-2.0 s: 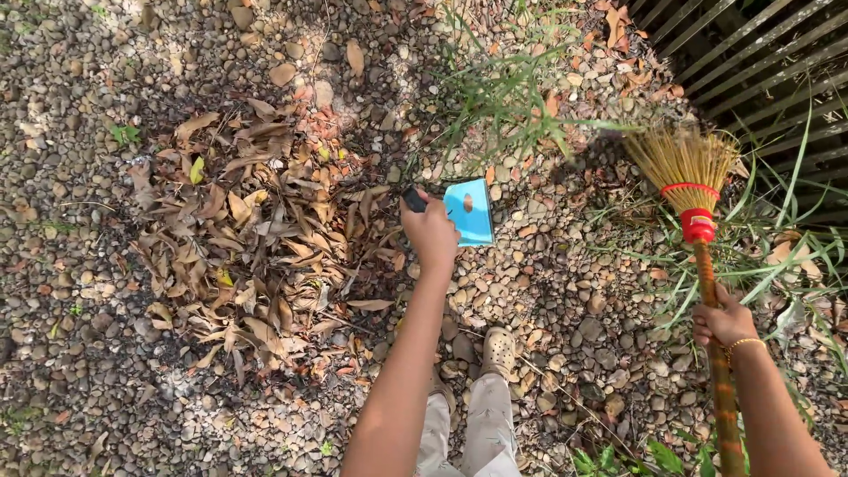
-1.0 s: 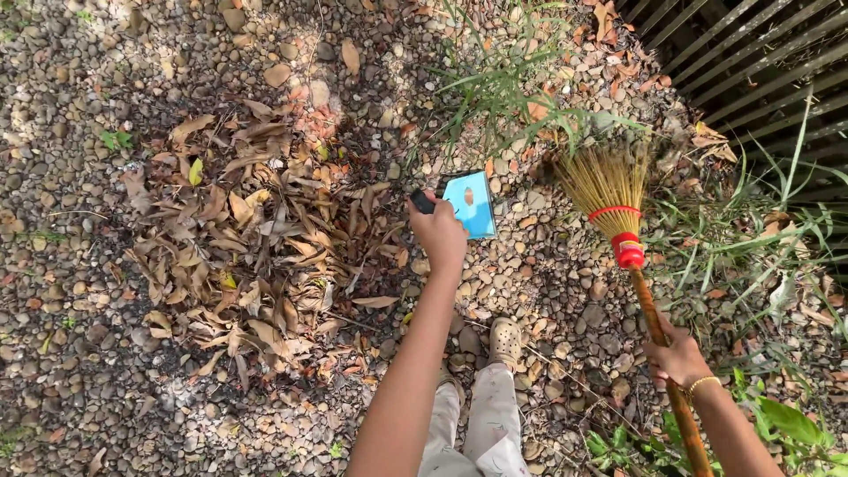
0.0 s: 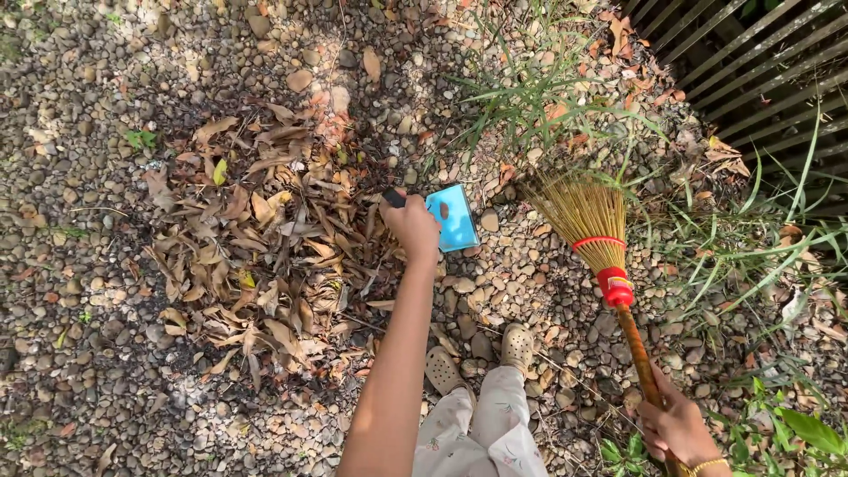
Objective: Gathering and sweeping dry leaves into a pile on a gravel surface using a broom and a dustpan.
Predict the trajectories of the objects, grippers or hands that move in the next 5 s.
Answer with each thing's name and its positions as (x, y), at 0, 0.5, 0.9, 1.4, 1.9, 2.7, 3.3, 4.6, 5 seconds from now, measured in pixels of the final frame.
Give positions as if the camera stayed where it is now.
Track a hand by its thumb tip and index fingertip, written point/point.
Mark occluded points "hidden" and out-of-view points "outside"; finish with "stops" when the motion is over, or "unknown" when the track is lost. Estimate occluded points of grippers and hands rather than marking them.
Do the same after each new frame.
straw broom with red collar and wooden handle: (619, 297) (733, 191) (701, 121) (649, 207) (680, 164) (652, 167) (619, 245) (632, 269) (691, 255)
blue dustpan with long black-grip handle: (448, 220) (457, 199) (467, 174) (466, 171) (459, 179) (452, 190) (449, 196) (460, 188) (455, 195)
left hand: (418, 198)/(406, 192) (430, 186)/(421, 182) (423, 177)/(410, 173) (416, 173)/(405, 169) (415, 176)/(404, 171) (420, 182)/(406, 177) (410, 183)/(399, 179) (401, 181)/(390, 177) (412, 178)/(400, 173)
right hand: (633, 404)/(647, 365) (736, 295)/(749, 261) (710, 182)/(711, 168) (711, 300)/(708, 265) (701, 242)/(705, 214) (677, 257)/(686, 222) (672, 351)/(672, 317) (655, 361)/(657, 335) (705, 358)/(715, 322)

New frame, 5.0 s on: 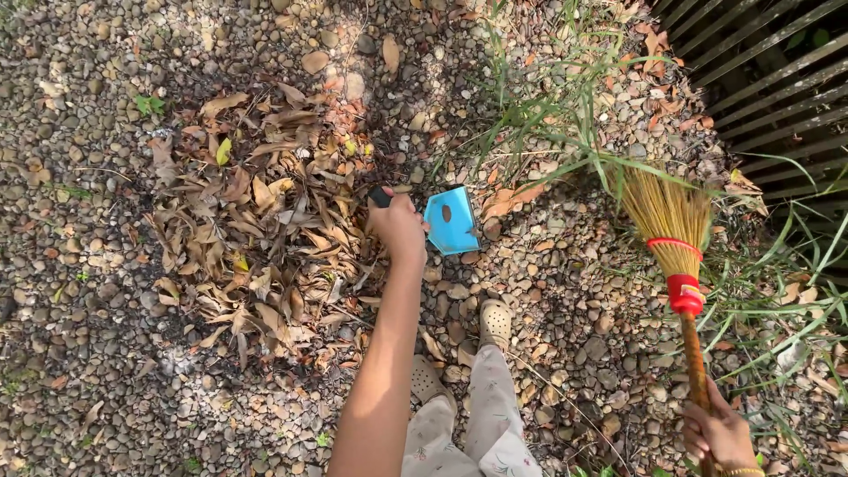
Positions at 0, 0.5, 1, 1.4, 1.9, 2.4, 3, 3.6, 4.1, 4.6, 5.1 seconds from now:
straw broom with red collar and wooden handle: (686, 303) (601, 321) (581, 226) (545, 230) (569, 211) (542, 207) (480, 244) (446, 183) (545, 299) (592, 285) (499, 310)
blue dustpan with long black-grip handle: (448, 223) (441, 230) (439, 229) (435, 232) (434, 232) (427, 240) (426, 241) (418, 245) (410, 245) (408, 249) (393, 259)
left hand: (406, 200)/(394, 193) (401, 196)/(391, 191) (411, 197)/(399, 193) (406, 199)/(395, 196) (403, 194)/(394, 193) (398, 213)/(386, 209) (402, 211)/(391, 209) (390, 215)/(378, 210) (378, 218)/(369, 218) (369, 239)/(359, 234) (345, 279)/(333, 272)
right hand: (685, 411)/(701, 375) (625, 433)/(633, 400) (602, 314)/(611, 282) (568, 312)/(572, 278) (591, 288)/(594, 261) (549, 259)/(558, 235) (502, 326)/(503, 278) (477, 325)/(482, 252) (556, 409)/(568, 358) (593, 350)/(612, 318) (513, 393)/(518, 352)

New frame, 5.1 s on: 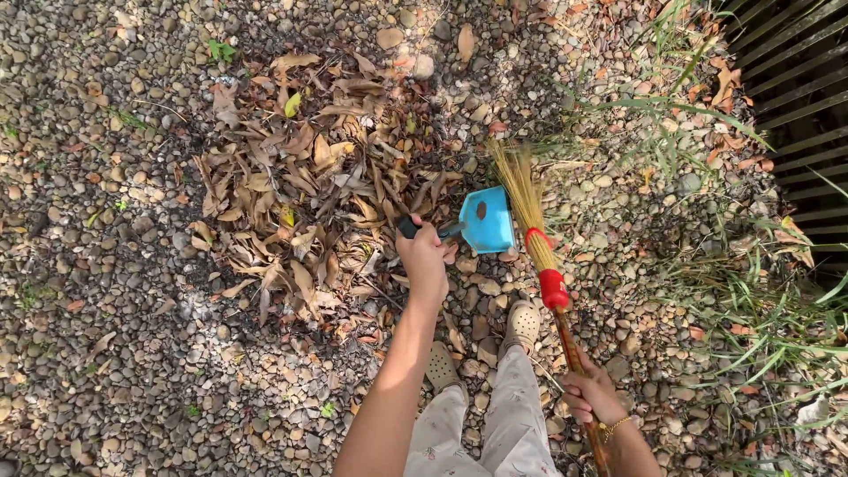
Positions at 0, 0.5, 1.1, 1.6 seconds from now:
straw broom with red collar and wooden handle: (556, 299) (506, 257) (485, 223) (561, 258)
blue dustpan with long black-grip handle: (484, 221) (445, 222) (441, 226) (435, 223)
left hand: (432, 233)/(421, 224) (412, 245)/(398, 238) stops
right hand: (563, 381)/(568, 344) (531, 370)/(533, 314) (511, 314)/(513, 266) (569, 320)/(577, 284)

